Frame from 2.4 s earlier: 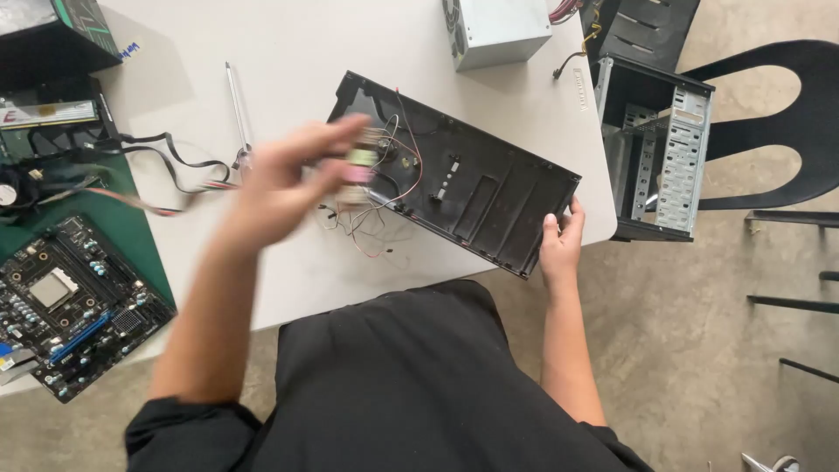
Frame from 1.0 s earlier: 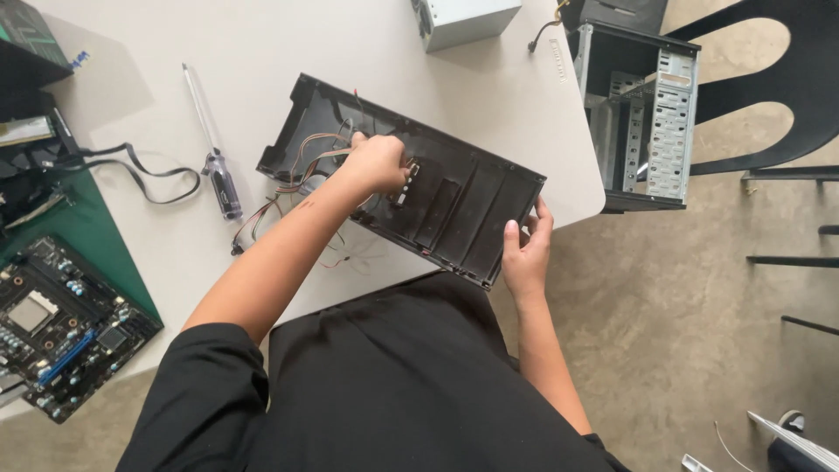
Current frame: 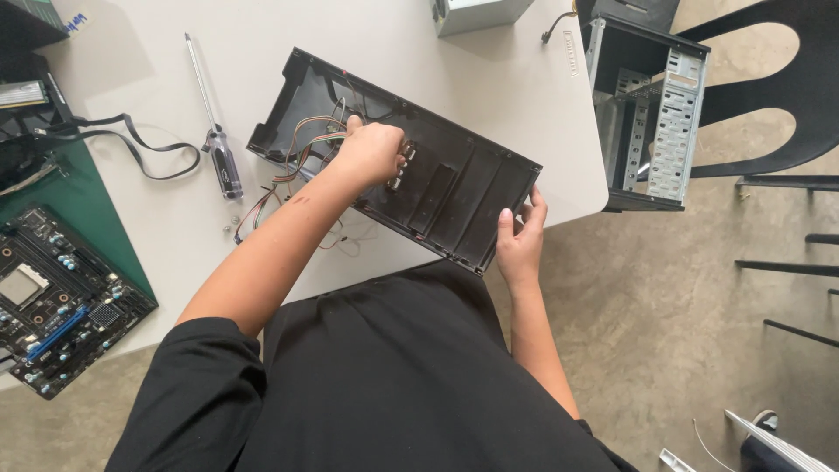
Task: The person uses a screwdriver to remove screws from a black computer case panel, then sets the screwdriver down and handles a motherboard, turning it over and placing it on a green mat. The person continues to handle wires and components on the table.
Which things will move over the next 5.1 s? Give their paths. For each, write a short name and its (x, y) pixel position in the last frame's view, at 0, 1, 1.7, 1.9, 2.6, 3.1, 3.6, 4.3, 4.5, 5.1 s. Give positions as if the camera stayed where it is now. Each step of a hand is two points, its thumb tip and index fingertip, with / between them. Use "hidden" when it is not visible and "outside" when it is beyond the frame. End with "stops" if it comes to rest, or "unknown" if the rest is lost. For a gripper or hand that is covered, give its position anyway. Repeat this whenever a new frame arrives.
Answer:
clear-handled screwdriver: (214, 127) (214, 127) (214, 127) (214, 127) (214, 127) (214, 127) (214, 127) (160, 169) (218, 211) (339, 252)
small silver screw: hidden (225, 232) (225, 232) (225, 232) (225, 232) (225, 232) (230, 238) (138, 280) (112, 263) (242, 224)
left hand: (400, 162)/(393, 158) (397, 160)/(393, 155) (397, 165)/(393, 159) (397, 166)/(394, 159) (407, 190)/(408, 162) (199, 243)/(189, 228) (234, 236)/(229, 231) (139, 282)/(137, 277) (121, 267)/(95, 247) (239, 223)/(234, 222)
right hand: (513, 211)/(536, 183) (511, 210)/(535, 182) (511, 211)/(531, 184) (510, 209)/(528, 182) (506, 201)/(520, 177) (498, 203)/(529, 175) (312, 197)/(274, 178) (168, 199)/(155, 179) (249, 236)/(280, 204) (403, 288)/(422, 239)

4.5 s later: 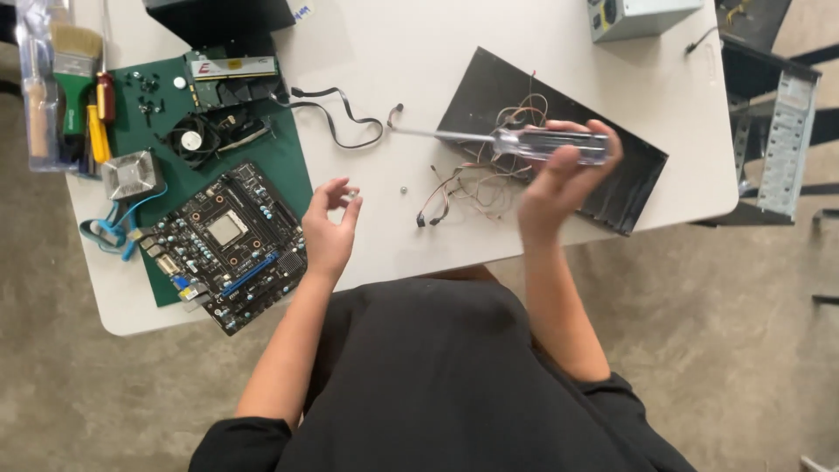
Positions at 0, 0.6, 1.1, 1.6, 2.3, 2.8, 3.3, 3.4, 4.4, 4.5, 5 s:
clear-handled screwdriver: (505, 140) (636, 172) (694, 186) (759, 144) (697, 96) (694, 92) (681, 99) (693, 95) (664, 108) (666, 104) (682, 102)
small port circuit board with ribbon cable: (561, 154) (561, 154) (561, 154) (566, 150) (557, 152) (567, 152) (597, 151) stops
small silver screw: (355, 195) (480, 167) hidden hidden hidden hidden hidden hidden hidden hidden hidden
left hand: (359, 200)/(348, 179) (477, 166)/(484, 161) (518, 166)/(538, 143) (579, 152)/(609, 120) (578, 130)/(592, 117) (565, 130)/(585, 135) (692, 109)/(713, 71) (694, 101)/(713, 58) (698, 129)/(704, 86) (701, 112)/(694, 88) (695, 139)/(732, 57)
right hand: (571, 150)/(596, 126) (747, 186)/(756, 150) (767, 226)/(791, 185) (827, 153)/outside (724, 80)/(752, 60) (695, 80)/(742, 61) (691, 80)/(727, 101) (688, 91)/(738, 89) (674, 91)/(714, 97) (684, 77)/(721, 104) (699, 79)/(734, 87)

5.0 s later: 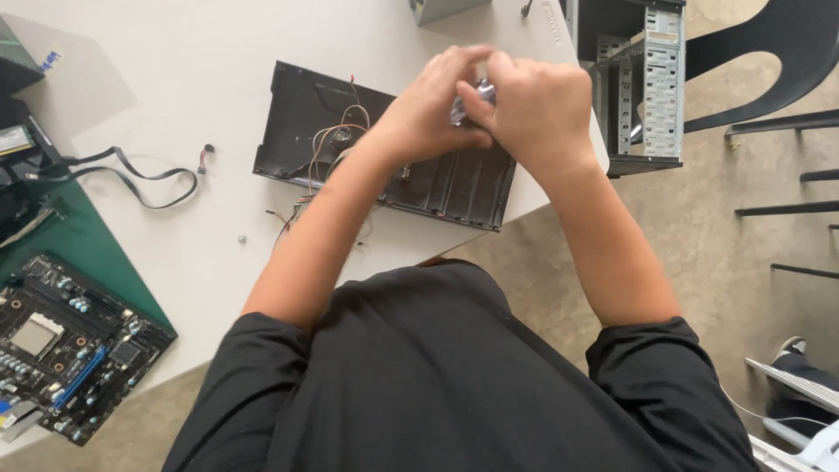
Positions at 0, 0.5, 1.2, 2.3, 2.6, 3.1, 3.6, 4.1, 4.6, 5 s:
clear-handled screwdriver: (465, 106) (454, 116) (460, 110) (452, 103) (450, 116) (453, 112) (457, 111) (496, 180) (400, 200) (414, 212)
left hand: (486, 147)/(489, 53) (469, 147)/(491, 59) (486, 142)/(486, 81) (459, 117)/(481, 81) (469, 128)/(477, 95) (465, 132)/(480, 91) (426, 129)/(435, 86) (251, 259)/(245, 239) (250, 227)/(242, 227) (249, 240)/(256, 230)
right hand: (463, 83)/(503, 84) (475, 116)/(483, 79) (466, 105)/(511, 85) (473, 111)/(462, 81) (444, 103)/(489, 112) (504, 101)/(493, 94) (470, 101)/(478, 76) (591, 158)/(577, 149) (488, 176)/(476, 166) (533, 201)/(516, 174)

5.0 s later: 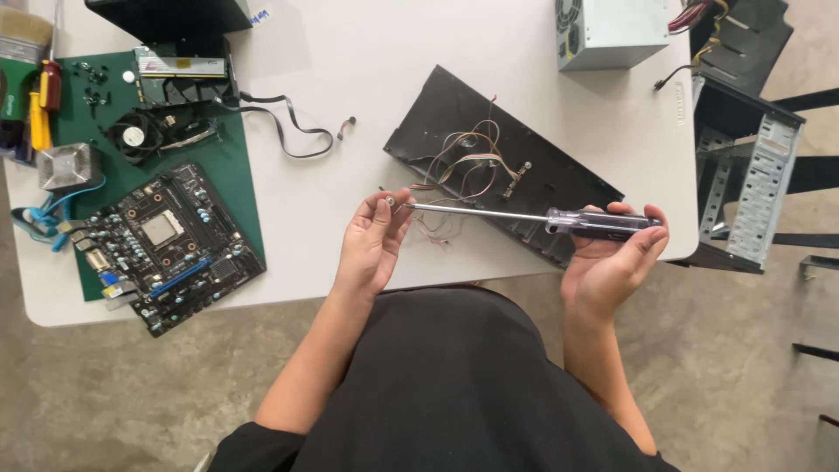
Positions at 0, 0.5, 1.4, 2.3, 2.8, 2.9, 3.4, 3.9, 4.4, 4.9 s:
clear-handled screwdriver: (540, 219) (580, 235) (581, 263) (589, 207) (585, 209) (583, 210) (563, 195) (577, 187) (574, 195) (569, 191)
small silver screw: (391, 202) (439, 209) (428, 210) (532, 194) (532, 196) (531, 197) hidden hidden hidden hidden
left hand: (383, 202)/(388, 195) (431, 209)/(434, 202) (420, 212)/(423, 207) (430, 207)/(430, 189) (436, 211)/(439, 197) (437, 213)/(440, 198) (552, 227)/(570, 177) (572, 226)/(597, 174) (578, 227)/(609, 171) (575, 209)/(598, 172)
right hand: (667, 237)/(651, 211) (711, 269)/(703, 235) (663, 308)/(706, 285) (609, 204)/(656, 200) (599, 208)/(646, 202) (596, 208)/(642, 203) (567, 199)/(603, 190) (583, 193)/(611, 175) (569, 191)/(620, 191) (561, 190)/(609, 194)

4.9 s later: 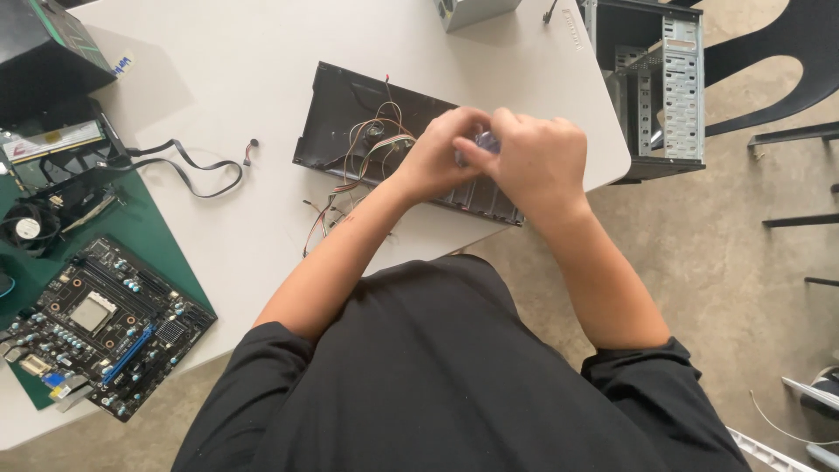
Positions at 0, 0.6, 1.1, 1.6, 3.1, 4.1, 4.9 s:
clear-handled screwdriver: (472, 148) (482, 152) (490, 156) (478, 161) (466, 162) (469, 163) (475, 158)
left hand: (488, 164)/(495, 121) (500, 170)/(504, 123) (503, 177)/(512, 133) (497, 174)/(512, 137) (466, 193)/(471, 121) (421, 205)/(417, 200) (421, 204)/(418, 199)
right hand: (459, 151)/(507, 140) (477, 135)/(524, 146) (474, 145)/(517, 155) (481, 160)/(515, 143) (488, 175)/(483, 149) (504, 180)/(482, 154) (494, 169)/(494, 147)

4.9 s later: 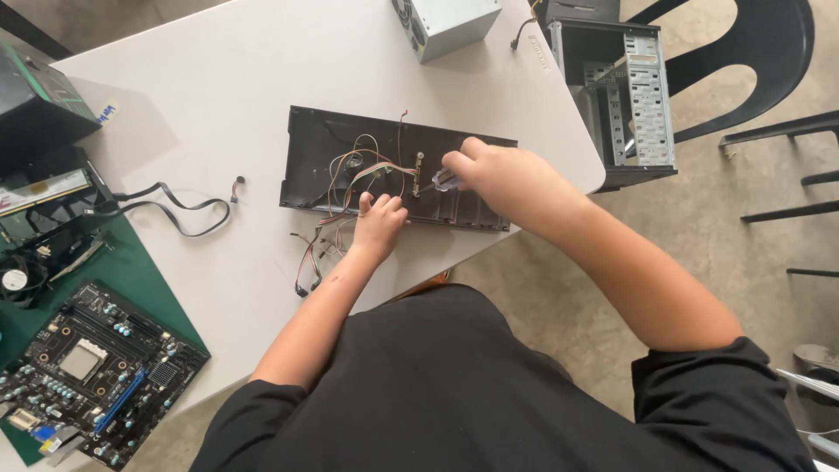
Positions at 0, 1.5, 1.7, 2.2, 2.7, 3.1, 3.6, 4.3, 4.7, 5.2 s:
black computer case front panel: (399, 168) (399, 168) (400, 169) (401, 176) (401, 194) (399, 194) (393, 188) stops
clear-handled screwdriver: (444, 181) (464, 190) (534, 178) (553, 201) (524, 172) (523, 168) stops
thin coloured wires with connectors: (328, 229) (328, 229) (328, 229) (328, 229) (328, 229) (328, 229) (328, 237) (317, 247) (312, 242) (343, 233)
left hand: (403, 224)/(400, 220) (408, 224)/(400, 217) (410, 210)/(413, 190) (415, 197)/(417, 198) (403, 244)/(409, 228) (384, 230)/(384, 221) (387, 227)/(381, 225) (355, 263)/(352, 265) (351, 258)/(350, 257) (360, 210)/(370, 191)
right hand: (465, 190)/(463, 169) (497, 201)/(489, 178) (587, 203)/(603, 177) (573, 239)/(569, 240) (527, 221)/(544, 207) (520, 215)/(538, 195) (478, 230)/(481, 212) (373, 215)/(368, 211) (368, 209)/(371, 209) (377, 209)/(378, 210)

